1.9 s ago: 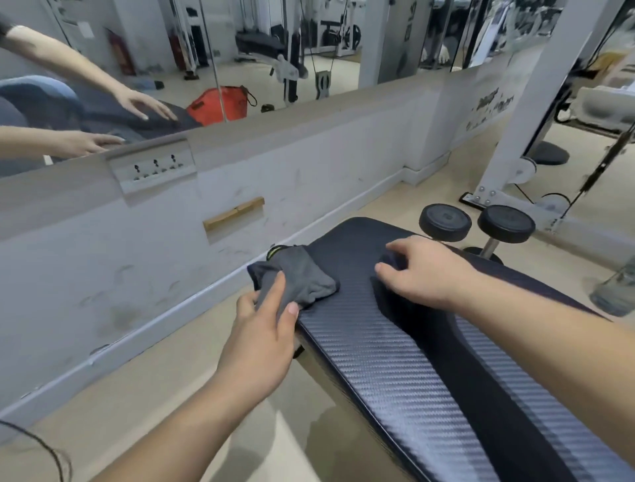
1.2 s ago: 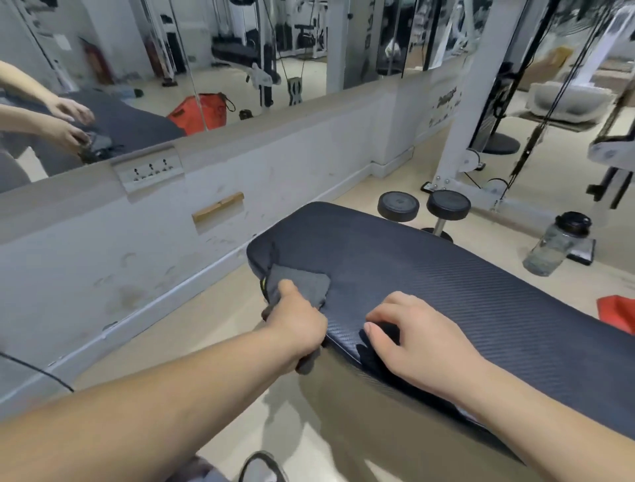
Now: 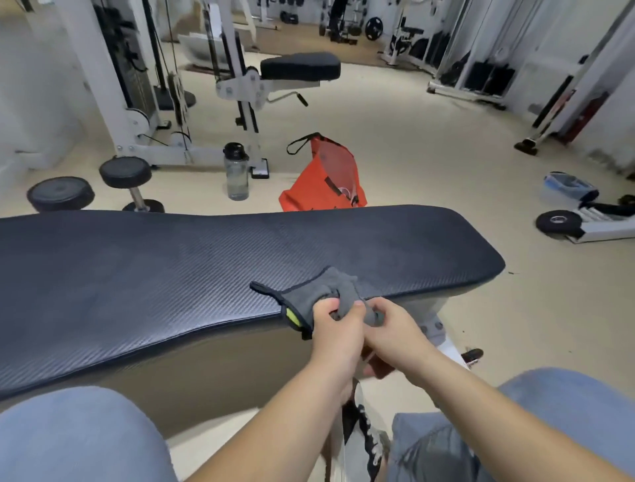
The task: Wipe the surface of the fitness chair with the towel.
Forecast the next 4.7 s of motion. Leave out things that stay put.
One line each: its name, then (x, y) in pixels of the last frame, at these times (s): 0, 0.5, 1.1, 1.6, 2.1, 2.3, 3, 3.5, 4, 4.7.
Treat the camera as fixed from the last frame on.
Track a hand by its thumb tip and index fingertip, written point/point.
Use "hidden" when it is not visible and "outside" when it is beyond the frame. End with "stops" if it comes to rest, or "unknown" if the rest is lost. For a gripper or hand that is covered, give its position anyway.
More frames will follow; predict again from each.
gray towel with black trim: (327, 298) (392, 291) (480, 259) (443, 222) (465, 236) (481, 256) (372, 216) (291, 229) (367, 224) (209, 230)
left hand: (359, 302)/(344, 299) (364, 303)/(370, 297) (413, 265)/(417, 265) (390, 232)/(388, 230) (393, 232)/(388, 231) (394, 233)/(389, 231) (344, 225)/(351, 220) (262, 235)/(272, 228) (290, 229)/(297, 220) (121, 238)/(135, 229)
right hand: (352, 322)/(359, 320) (413, 292)/(418, 296) (499, 258)/(509, 255) (461, 207)/(458, 206) (481, 224)/(482, 229) (502, 244)/(501, 249) (372, 195)/(368, 198) (293, 211)/(290, 206) (366, 209)/(366, 200) (201, 201)/(220, 212)

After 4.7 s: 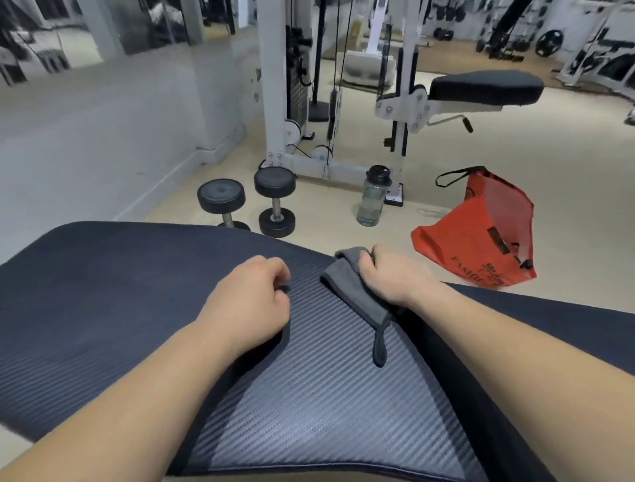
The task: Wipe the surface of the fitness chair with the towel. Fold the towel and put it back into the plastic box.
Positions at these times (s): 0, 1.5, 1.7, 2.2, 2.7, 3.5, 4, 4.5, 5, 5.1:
gray towel with black trim: (359, 284) outside outside (237, 346) (239, 262) hidden hidden hidden hidden hidden
left hand: (277, 289)/(291, 278) outside outside (64, 385)/(122, 351) (200, 251)/(205, 249) unknown
right hand: (362, 250)/(373, 263) outside outside (227, 373)/(253, 357) (263, 194)/(230, 234) unknown

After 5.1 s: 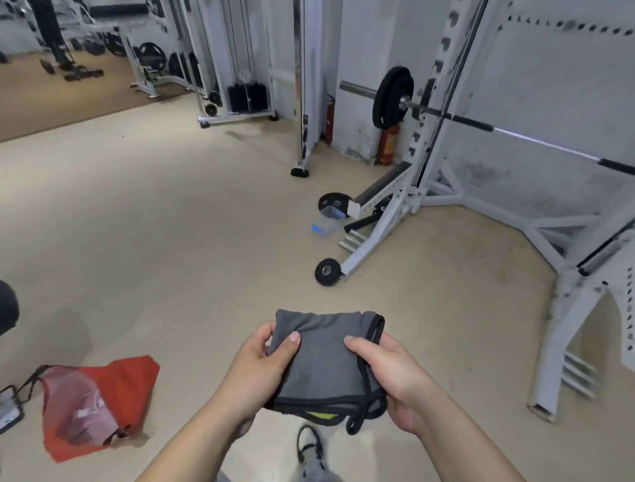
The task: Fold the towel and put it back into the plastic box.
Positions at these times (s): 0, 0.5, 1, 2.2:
gray towel with black trim: (325, 364) (313, 180) (309, 138) (325, 205)
left hand: (298, 333)/(301, 331) (294, 182)/(300, 173) (293, 135)/(297, 131) (320, 200)/(322, 199)
right hand: (346, 342)/(340, 336) (323, 165)/(320, 167) (318, 133)/(315, 134) (331, 204)/(332, 208)

